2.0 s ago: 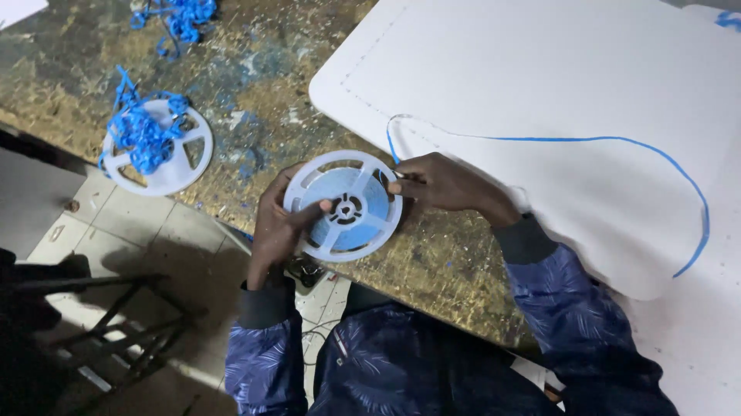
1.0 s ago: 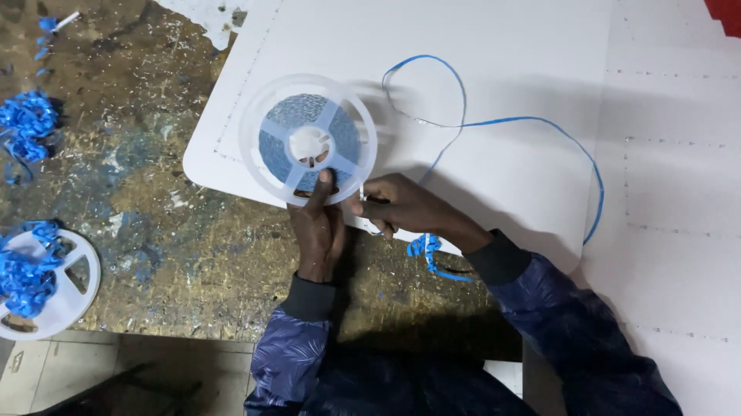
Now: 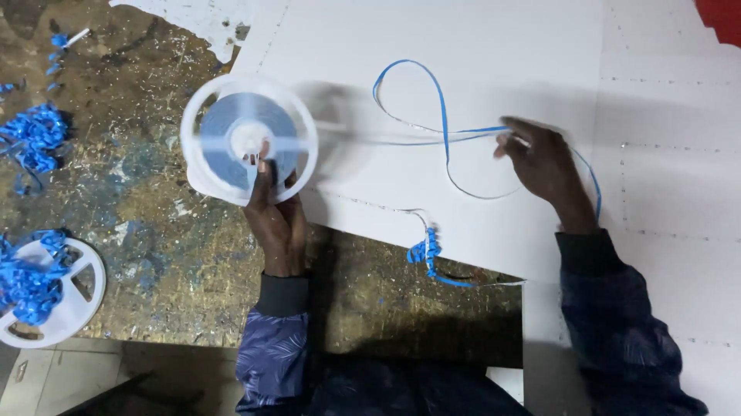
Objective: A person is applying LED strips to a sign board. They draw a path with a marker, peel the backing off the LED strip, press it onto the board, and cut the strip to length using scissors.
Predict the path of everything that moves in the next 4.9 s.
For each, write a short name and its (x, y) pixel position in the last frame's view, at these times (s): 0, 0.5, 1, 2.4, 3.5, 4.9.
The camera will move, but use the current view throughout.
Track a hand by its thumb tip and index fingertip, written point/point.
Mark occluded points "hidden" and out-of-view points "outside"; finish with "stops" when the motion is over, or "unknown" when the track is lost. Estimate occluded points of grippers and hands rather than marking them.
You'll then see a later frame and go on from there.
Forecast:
white plastic reel wound with blue LED strip: (249, 140) (327, 145) (245, 146) (360, 133) (333, 49) (333, 49)
thin LED strip with blue backing: (446, 136) (451, 134) (450, 136) (452, 134) (424, 138) (417, 137)
curly blue backing tape: (426, 250) (426, 250) (426, 250) (426, 250) (483, 216) (534, 110)
left hand: (264, 161)/(252, 148) (326, 162)/(311, 143) (246, 167)/(242, 155) (330, 157)/(323, 136) (408, 253)/(400, 208) (409, 251)/(394, 202)
right hand: (500, 141)/(494, 120) (388, 165)/(377, 122) (538, 157)/(530, 129) (480, 182)/(470, 168) (457, 221)/(454, 216) (440, 216)/(411, 205)

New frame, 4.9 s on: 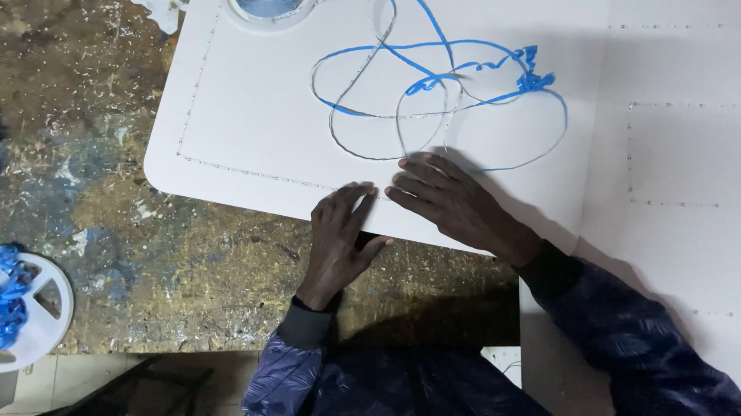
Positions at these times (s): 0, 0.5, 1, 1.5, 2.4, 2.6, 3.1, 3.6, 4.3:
white sign board with rounded corners: (382, 92) (382, 92) (382, 92) (382, 92) (382, 92) (382, 92) (372, 103) (338, 102) (335, 96)
thin LED strip with blue backing: (399, 116) (410, 120) (415, 119) (415, 120) (415, 121) (416, 119) (400, 114) (369, 106) (365, 105)
left hand: (398, 244)/(378, 192) (397, 243)/(383, 192) (398, 241)/(384, 193) (398, 240)/(385, 192) (433, 250)/(417, 205) (452, 251)/(451, 210) (420, 241)/(423, 208) (365, 232)/(376, 194) (379, 235)/(392, 201)
right hand: (429, 204)/(397, 195) (472, 212)/(470, 211) (474, 216)/(471, 216) (474, 220)/(472, 218) (477, 218)/(471, 218) (477, 217)/(470, 217) (484, 221)/(474, 221) (458, 234)/(451, 232) (457, 232)/(453, 232)

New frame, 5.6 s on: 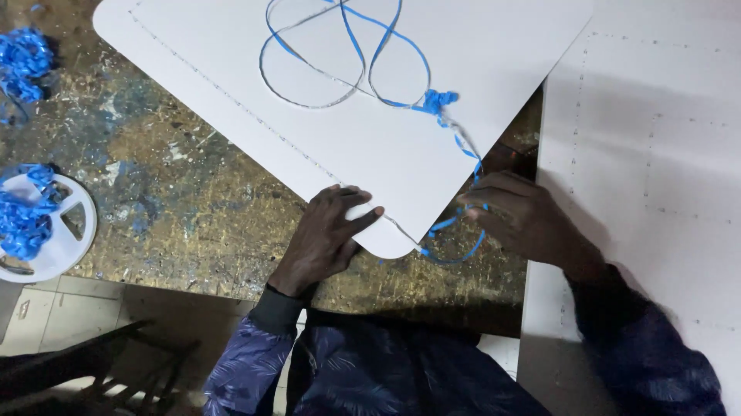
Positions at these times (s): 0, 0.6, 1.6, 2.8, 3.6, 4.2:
left hand: (357, 236)/(383, 214) (368, 227)/(380, 215) (384, 221)/(382, 220) (383, 210)/(378, 203) stops
right hand: (469, 210)/(462, 203) (416, 236)/(412, 227) (405, 211)/(409, 211) (393, 206)/(401, 208) (393, 211)/(399, 211) (390, 211)/(402, 206)

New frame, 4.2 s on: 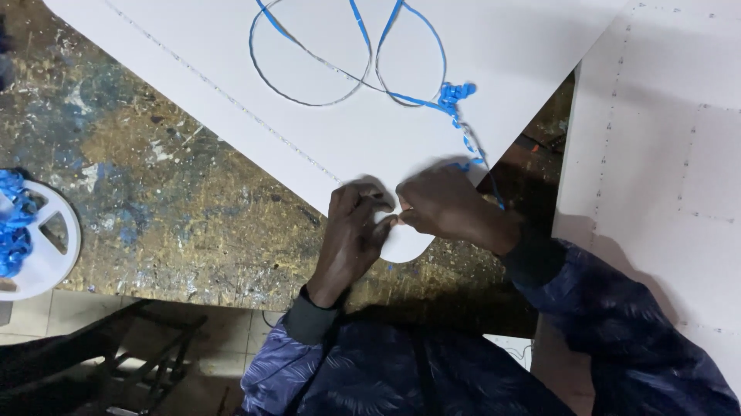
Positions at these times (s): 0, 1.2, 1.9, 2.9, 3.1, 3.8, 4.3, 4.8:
thin LED strip with blue backing: (364, 82) (368, 98) (366, 89) (374, 85) (372, 84) (364, 88) (379, 83) (382, 66)
left hand: (395, 221)/(391, 213) (390, 224)/(395, 221) (391, 227)/(397, 227) (389, 218)/(396, 215) (392, 221)/(394, 217) (394, 220)/(390, 213) (395, 224)/(396, 221) (393, 227)/(396, 224)
right hand: (402, 216)/(415, 210) (409, 222)/(408, 217) (412, 222)/(407, 221) (407, 216)/(410, 216) (405, 218)/(411, 217) (399, 214)/(417, 212) (425, 201)/(433, 199) (421, 211)/(432, 215)

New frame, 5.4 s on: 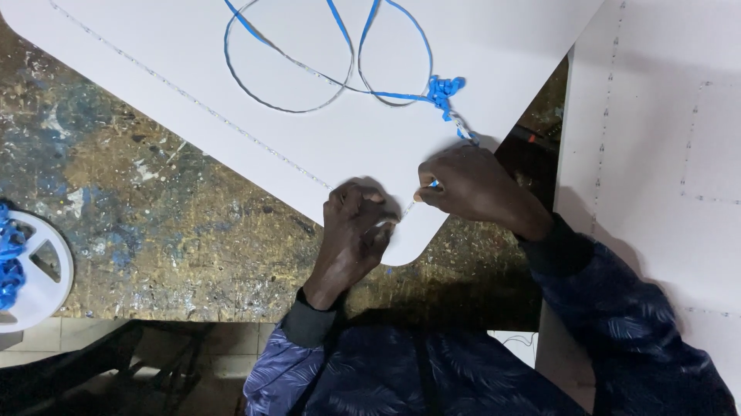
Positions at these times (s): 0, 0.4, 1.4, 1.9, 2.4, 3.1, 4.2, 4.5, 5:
white sign board with rounded corners: (328, 74) (328, 74) (328, 74) (331, 58) (337, 19) (539, 56) (464, 37) stops
thin LED strip with blue backing: (345, 87) (346, 83) (337, 53) (448, 260) (527, 358) (527, 358) (404, 15) outside (459, 55)
curly blue backing tape: (445, 92) (444, 91) (444, 90) (455, 91) (458, 79) (458, 79) (421, 97) (452, 92) (560, 67)
left hand: (388, 229)/(394, 227) (389, 227)/(395, 224) (390, 231)/(408, 217) (453, 256)/(427, 202) (449, 262)/(462, 220) (430, 322)/(472, 314) (322, 172)/(314, 151) (326, 166)/(325, 152) (345, 171)/(326, 141)
right hand: (423, 195)/(429, 194) (422, 190)/(429, 192) (419, 191)/(430, 187) (448, 177)/(443, 156) (507, 96)/(501, 91) (607, 196)/(611, 184) (353, 157)/(340, 131) (451, 135)/(450, 132) (398, 165)/(385, 136)

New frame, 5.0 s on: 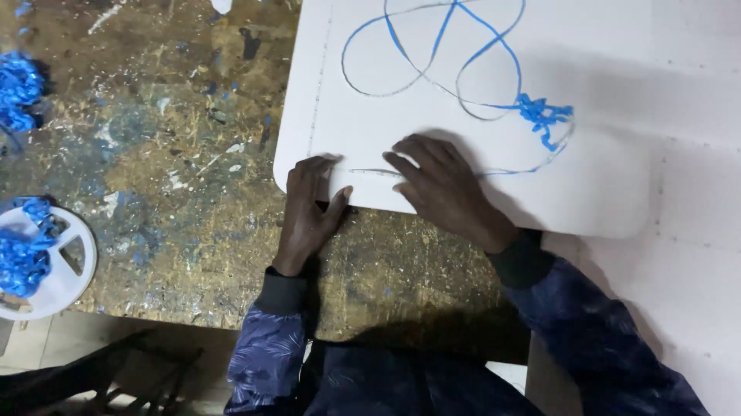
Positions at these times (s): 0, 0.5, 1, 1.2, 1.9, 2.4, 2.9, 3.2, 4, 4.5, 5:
thin LED strip with blue backing: (446, 90) (396, 38) (404, 26) (405, 27) (424, 45) (445, 58) (446, 55) (450, 56) (469, 152) (490, 144) (481, 115)
left hand: (352, 189)/(338, 162) (343, 188)/(347, 162) (342, 185)/(350, 161) (342, 187)/(350, 163) (436, 218)/(416, 177) (417, 214)/(411, 168) (410, 216)/(419, 175) (431, 212)/(443, 176) (385, 234)/(382, 197) (398, 238)/(399, 197) (389, 232)/(398, 199)
right hand: (399, 187)/(388, 161) (407, 175)/(398, 167) (423, 174)/(418, 173) (421, 171)/(418, 174) (425, 174)/(417, 174) (465, 173)/(451, 165) (465, 180)/(456, 175) (466, 183)/(458, 173) (562, 223)/(556, 227) (469, 222)/(467, 209) (456, 220)/(455, 213)

